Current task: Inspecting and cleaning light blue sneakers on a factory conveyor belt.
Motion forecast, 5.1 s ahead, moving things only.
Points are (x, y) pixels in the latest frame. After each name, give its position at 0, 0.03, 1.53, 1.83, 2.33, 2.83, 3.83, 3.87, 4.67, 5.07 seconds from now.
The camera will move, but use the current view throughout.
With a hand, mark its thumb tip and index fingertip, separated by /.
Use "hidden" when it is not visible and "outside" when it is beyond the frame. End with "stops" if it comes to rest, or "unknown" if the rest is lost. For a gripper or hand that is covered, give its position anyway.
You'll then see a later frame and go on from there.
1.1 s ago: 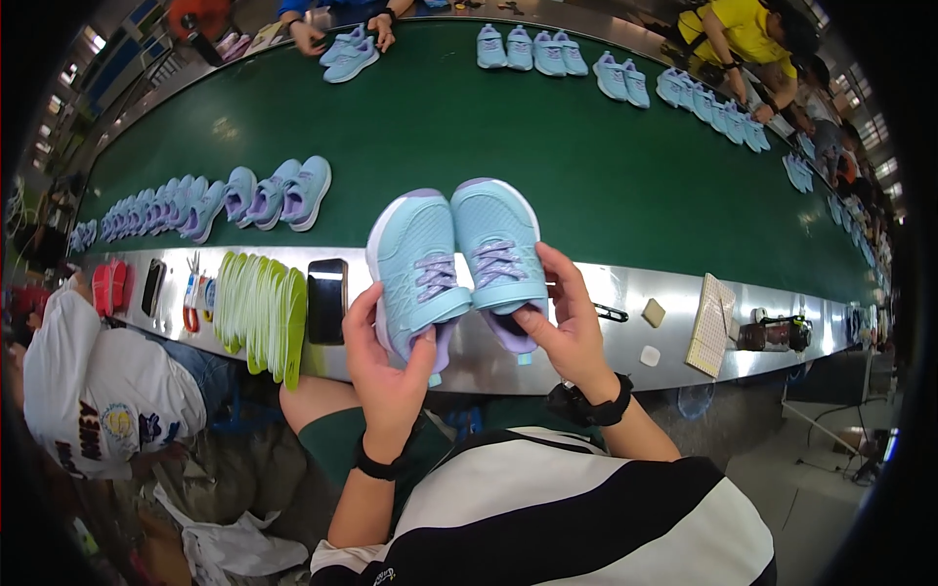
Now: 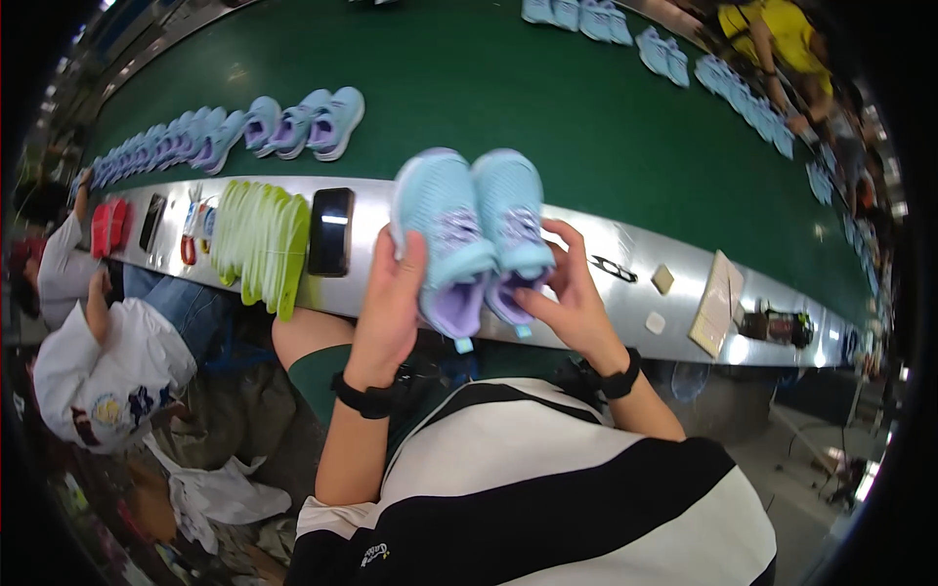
light blue sneaker (left foot): (444, 242) (451, 245) (436, 252) (473, 148) (534, 8) stops
light blue sneaker (right foot): (511, 234) (516, 236) (478, 261) (458, 164) (498, 45) (511, 10) stops
light blue sneaker (left foot): (300, 123) (300, 123) (300, 123) (300, 123) (300, 123) (303, 126) (458, 285) (456, 288) (444, 264) (439, 265)
light blue sneaker (right foot): (336, 123) (336, 123) (336, 123) (336, 123) (336, 123) (343, 115) (509, 253) (506, 256) (525, 248) (518, 252)
left hand: (407, 233)/(428, 218) (415, 237)/(429, 219) (403, 261)/(402, 244) (374, 267)/(375, 256) (369, 270)/(368, 258) (372, 266)/(365, 248) (448, 310)/(424, 286) (448, 313)/(424, 286) (436, 317)/(412, 274) (435, 307)/(406, 261)
right hand: (517, 299)/(539, 223) (520, 302)/(543, 226) (458, 275)/(458, 271) (464, 146)/(481, 134) outside (309, 167)/(313, 140) (514, 289)/(535, 258) (514, 289)/(533, 257) (536, 305)/(551, 251) (531, 293)/(547, 242)

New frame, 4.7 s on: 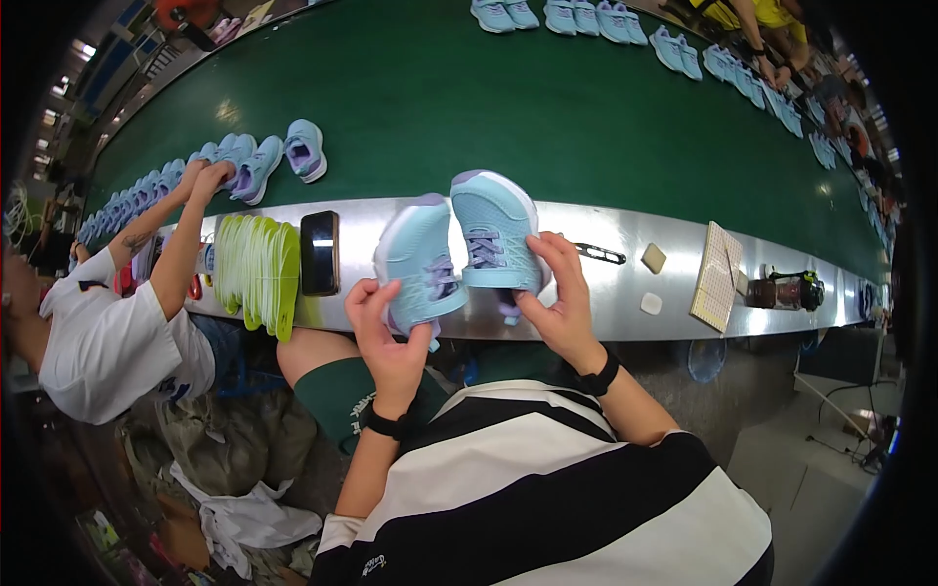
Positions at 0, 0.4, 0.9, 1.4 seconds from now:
light blue sneaker (left foot): (419, 265) (413, 266) (430, 259) (440, 266)
left hand: (421, 320)/(388, 278) (416, 309)/(384, 267) (418, 281)/(406, 262) (415, 288)/(424, 277)
right hand: (521, 297)/(526, 239) (510, 283)/(521, 230) (496, 272)/(506, 245) (482, 292)/(461, 286)

